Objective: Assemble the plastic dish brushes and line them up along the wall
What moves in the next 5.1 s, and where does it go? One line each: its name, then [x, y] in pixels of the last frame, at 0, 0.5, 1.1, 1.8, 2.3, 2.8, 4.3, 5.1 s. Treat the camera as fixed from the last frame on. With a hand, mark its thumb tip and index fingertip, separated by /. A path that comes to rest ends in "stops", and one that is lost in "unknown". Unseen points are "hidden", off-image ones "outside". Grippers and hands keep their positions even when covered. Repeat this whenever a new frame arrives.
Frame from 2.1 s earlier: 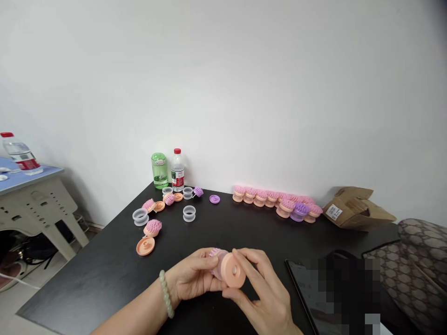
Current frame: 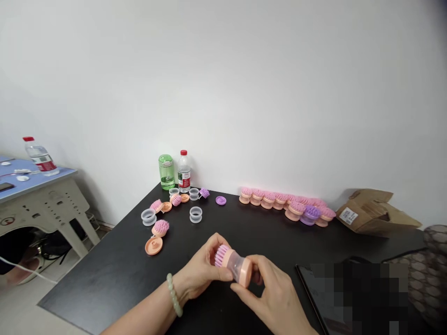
pink dish brush with peach cap: [233, 264] [236, 262] [234, 254] [235, 260] [234, 265] [229, 254] [283, 209] [283, 209]
pink bristle brush head: [161, 228] [161, 228] [161, 228] [161, 228] [161, 228] [161, 228] [161, 228] [200, 240]
left hand: [238, 276]/[228, 253] [236, 289]/[226, 250] [228, 256]/[221, 249] [230, 269]/[230, 253] [242, 293]/[229, 254] [232, 265]/[226, 247] [225, 273]/[236, 249] [214, 260]/[220, 251]
right hand: [236, 278]/[244, 270] [235, 258]/[235, 277] [231, 268]/[233, 252] [233, 291]/[242, 249] [231, 277]/[249, 273] [237, 261]/[242, 256] [235, 218]/[235, 219] unknown

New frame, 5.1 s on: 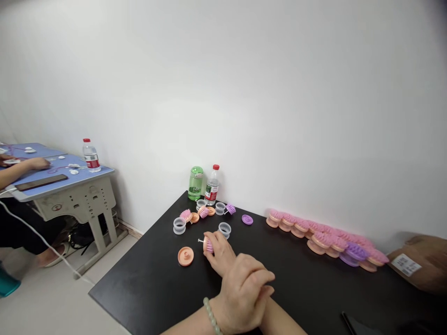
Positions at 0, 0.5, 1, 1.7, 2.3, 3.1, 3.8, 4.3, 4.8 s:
pink bristle brush head: [237, 260] [264, 275] [272, 272] [276, 273] [274, 275] [280, 278] [278, 284] [282, 276] [281, 276]
clear plastic brush body: [224, 230] [224, 230] [229, 230] [248, 262] [248, 263] [259, 269] [258, 275] [263, 270] [262, 272]
left hand: [267, 287]/[278, 278] [233, 236]/[216, 214] [242, 236]/[232, 226] [266, 278]/[263, 257] [272, 286]/[262, 262] [283, 289]/[269, 265] [261, 253]/[264, 282] [260, 252]/[265, 263] [269, 261]/[267, 267]

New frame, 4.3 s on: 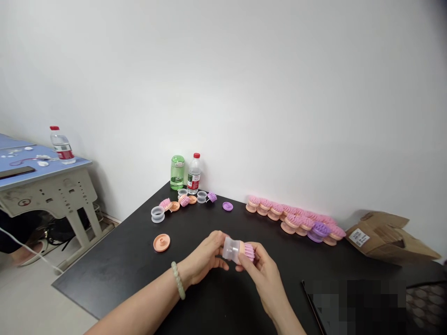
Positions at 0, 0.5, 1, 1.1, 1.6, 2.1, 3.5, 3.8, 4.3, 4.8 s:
pink bristle brush head: [246, 252] [245, 252] [239, 256] [237, 255] [188, 239] [226, 242] [211, 236] [215, 242] stops
clear plastic brush body: [231, 249] [230, 251] [226, 255] [224, 255] [219, 250] [215, 245] [226, 242] [229, 245] stops
peach round cap: [161, 243] [161, 243] [161, 243] [161, 243] [212, 248] [282, 255] [249, 243] [241, 249] [240, 251] [240, 252]
left hand: [225, 232]/[232, 242] [233, 239]/[233, 245] [237, 270]/[239, 249] [234, 268]/[234, 252] [182, 250]/[179, 237] [227, 257]/[218, 247] [229, 254]/[221, 232] [234, 264]/[224, 236] [235, 271]/[226, 241] [233, 261]/[228, 244]
right hand: [239, 252]/[239, 251] [238, 253]/[239, 250] [234, 261]/[238, 245] [233, 260]/[240, 238] [234, 258]/[236, 241] [242, 255]/[244, 235] [252, 248]/[252, 251] [242, 255]/[244, 241] [237, 258]/[237, 237] [232, 261]/[236, 237]

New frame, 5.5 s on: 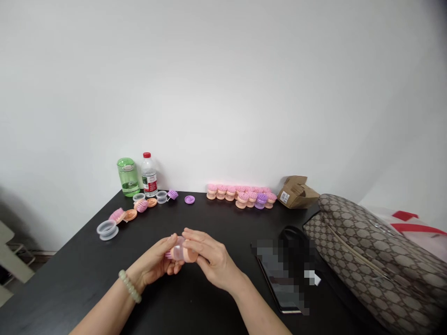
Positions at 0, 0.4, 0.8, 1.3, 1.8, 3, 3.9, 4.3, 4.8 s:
pink bristle brush head: [170, 252] [169, 243] [166, 241] [163, 241] [164, 242] [168, 239] [177, 240] [187, 242] [224, 209]
clear plastic brush body: [179, 248] [181, 245] [180, 243] [180, 243] [179, 245] [181, 243] [187, 241] [207, 227] [224, 215]
peach round cap: [189, 251] [193, 243] [190, 243] [191, 242] [189, 244] [193, 244] [194, 240] [198, 248] [222, 219]
left hand: [180, 233]/[184, 252] [185, 250]/[184, 235] [185, 243]/[183, 235] [183, 241]/[180, 235] [185, 242]/[180, 238] [181, 242]/[180, 231] [189, 246]/[183, 232] [192, 253]/[188, 234] [186, 251]/[187, 229]
right hand: [199, 253]/[181, 244] [189, 252]/[191, 228] [195, 251]/[191, 230] [194, 250]/[193, 230] [191, 252]/[190, 231] [192, 244]/[191, 241] [194, 247]/[196, 227] [190, 255]/[189, 233] [221, 216]/[225, 214]

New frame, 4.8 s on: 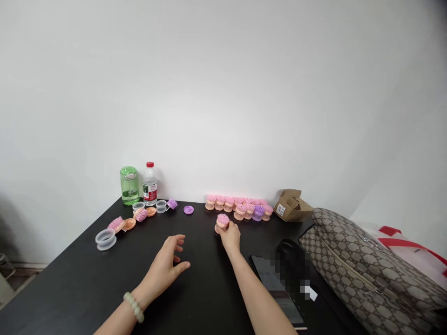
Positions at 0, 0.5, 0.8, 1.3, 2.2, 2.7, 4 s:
pink bristle brush head: [223, 221] [228, 208] stops
clear plastic brush body: [222, 226] [228, 213] stops
peach round cap: [220, 230] [227, 216] stops
pink bristle brush head: [117, 224] [117, 224] [117, 224] [128, 230] [204, 263] [207, 257] [198, 258]
clear plastic brush body: [106, 239] [106, 239] [106, 239] [130, 246] [177, 259] [187, 268] [183, 261]
peach round cap: [129, 224] [129, 224] [129, 224] [136, 229] [157, 229] stops
left hand: [185, 263]/[186, 239] [186, 269]/[188, 243] [167, 247]/[168, 228] [132, 238]/[129, 227] [178, 269]/[181, 252] [188, 282]/[189, 260] [193, 271]/[191, 251]
right hand: [219, 227]/[223, 225] [229, 215]/[233, 214] [223, 223]/[224, 219] [216, 242]/[215, 239] [207, 282]/[196, 250] [200, 266]/[201, 247] [199, 265]/[195, 247]

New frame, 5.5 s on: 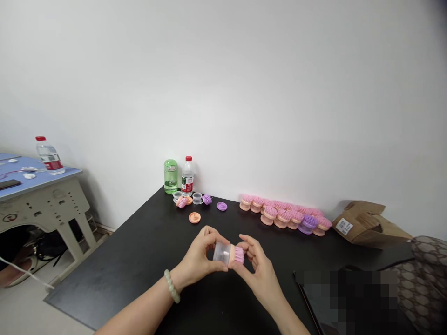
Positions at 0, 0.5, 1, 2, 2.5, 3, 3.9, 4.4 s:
pink bristle brush head: [237, 257] [237, 257] [240, 259] [244, 250] [240, 255] [237, 256] [186, 213] [179, 212]
clear plastic brush body: [222, 254] [222, 253] [225, 257] [229, 250] [226, 254] [223, 257] [196, 217] [189, 212]
left hand: [236, 272]/[231, 246] [231, 253]/[222, 245] [238, 283]/[232, 246] [232, 265]/[228, 238] [226, 260]/[225, 252] [233, 270]/[224, 252] [198, 219]/[190, 212] [191, 213]/[177, 205]
right hand: [233, 260]/[238, 238] [232, 265]/[238, 243] [240, 249]/[235, 246] [242, 250]/[245, 239] [237, 250]/[241, 242] [234, 254]/[240, 242] [226, 245]/[229, 236] [196, 213]/[196, 211]

